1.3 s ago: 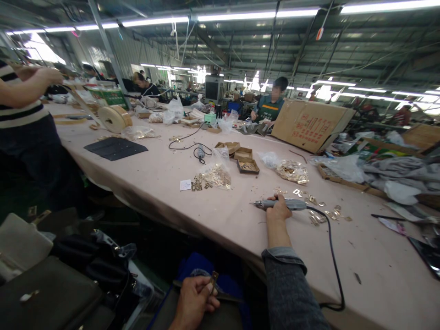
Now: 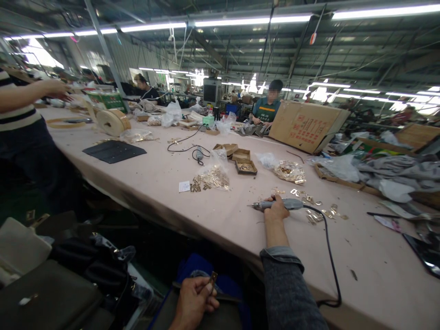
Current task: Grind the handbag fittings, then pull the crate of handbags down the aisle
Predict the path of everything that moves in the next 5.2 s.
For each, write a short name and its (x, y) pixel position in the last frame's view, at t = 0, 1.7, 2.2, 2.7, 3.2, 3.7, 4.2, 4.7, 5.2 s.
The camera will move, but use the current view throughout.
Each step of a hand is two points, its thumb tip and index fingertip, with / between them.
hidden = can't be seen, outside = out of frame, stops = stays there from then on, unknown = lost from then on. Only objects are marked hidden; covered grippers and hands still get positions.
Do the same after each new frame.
grey corded rotary tool: (279, 204) hidden (275, 285) (255, 284) (252, 284) (248, 286) (239, 289) (231, 288) (239, 281)
olive handbag with gold clasp: (206, 314) hidden outside outside outside outside outside outside outside

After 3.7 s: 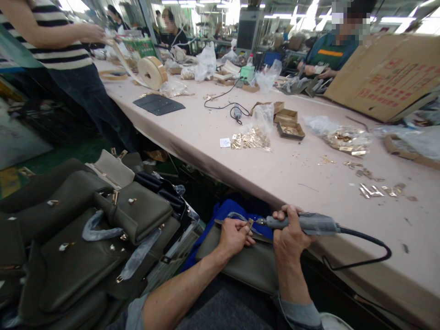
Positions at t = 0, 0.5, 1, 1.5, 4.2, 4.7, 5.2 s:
grey corded rotary tool: (301, 224) (295, 223) (289, 220) (293, 219) (346, 175) (347, 176) (372, 188)
olive handbag with gold clasp: (244, 258) (244, 258) (242, 258) (244, 249) hidden hidden (249, 246)
right hand: (291, 205)/(292, 211) (279, 204)/(280, 210) (271, 203)/(271, 209) (273, 206)/(272, 210) (355, 163)/(352, 170) (356, 164)/(353, 171) (366, 176)/(366, 180)

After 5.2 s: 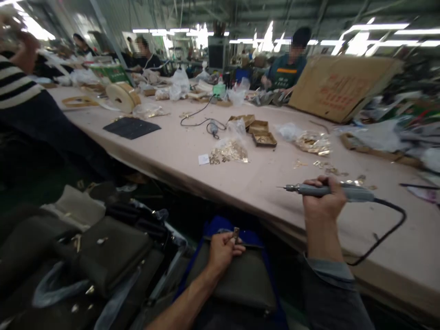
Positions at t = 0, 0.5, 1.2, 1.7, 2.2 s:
grey corded rotary tool: (331, 192) (272, 244) (258, 247) (247, 242) (245, 241)
olive handbag with gold clasp: (235, 273) (232, 280) (230, 278) (227, 281) (227, 283)
left hand: (240, 238)/(240, 242) (235, 241)/(239, 242) (235, 242)/(239, 242) (232, 247)/(238, 248) (232, 249)/(238, 247)
right hand: (324, 181)/(326, 185) (260, 229)/(261, 233) (243, 234)/(245, 238) (227, 239)/(229, 242) (226, 238)/(230, 240)

